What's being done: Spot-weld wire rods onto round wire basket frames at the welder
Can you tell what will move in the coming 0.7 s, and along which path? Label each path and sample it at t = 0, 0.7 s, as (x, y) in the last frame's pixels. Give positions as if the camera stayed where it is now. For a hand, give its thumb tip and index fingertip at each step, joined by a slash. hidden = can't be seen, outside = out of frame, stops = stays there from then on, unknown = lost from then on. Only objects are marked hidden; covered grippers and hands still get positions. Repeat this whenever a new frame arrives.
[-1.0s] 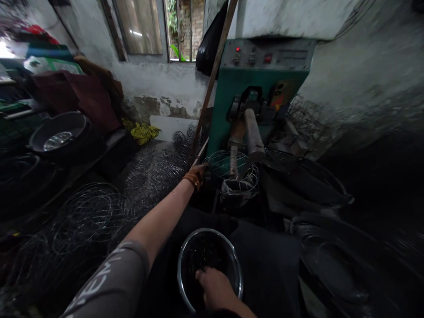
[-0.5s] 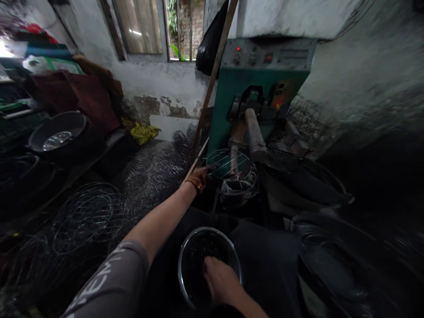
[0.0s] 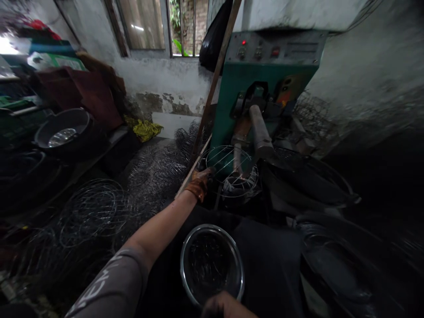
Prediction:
right hand: outside (239, 190)/(240, 194)

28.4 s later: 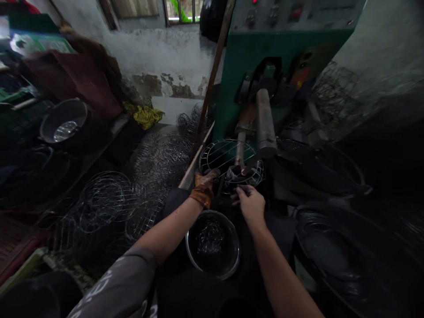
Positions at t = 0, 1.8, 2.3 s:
right hand: (235, 185)/(235, 188) (216, 237)/(212, 232) (212, 246)/(205, 237)

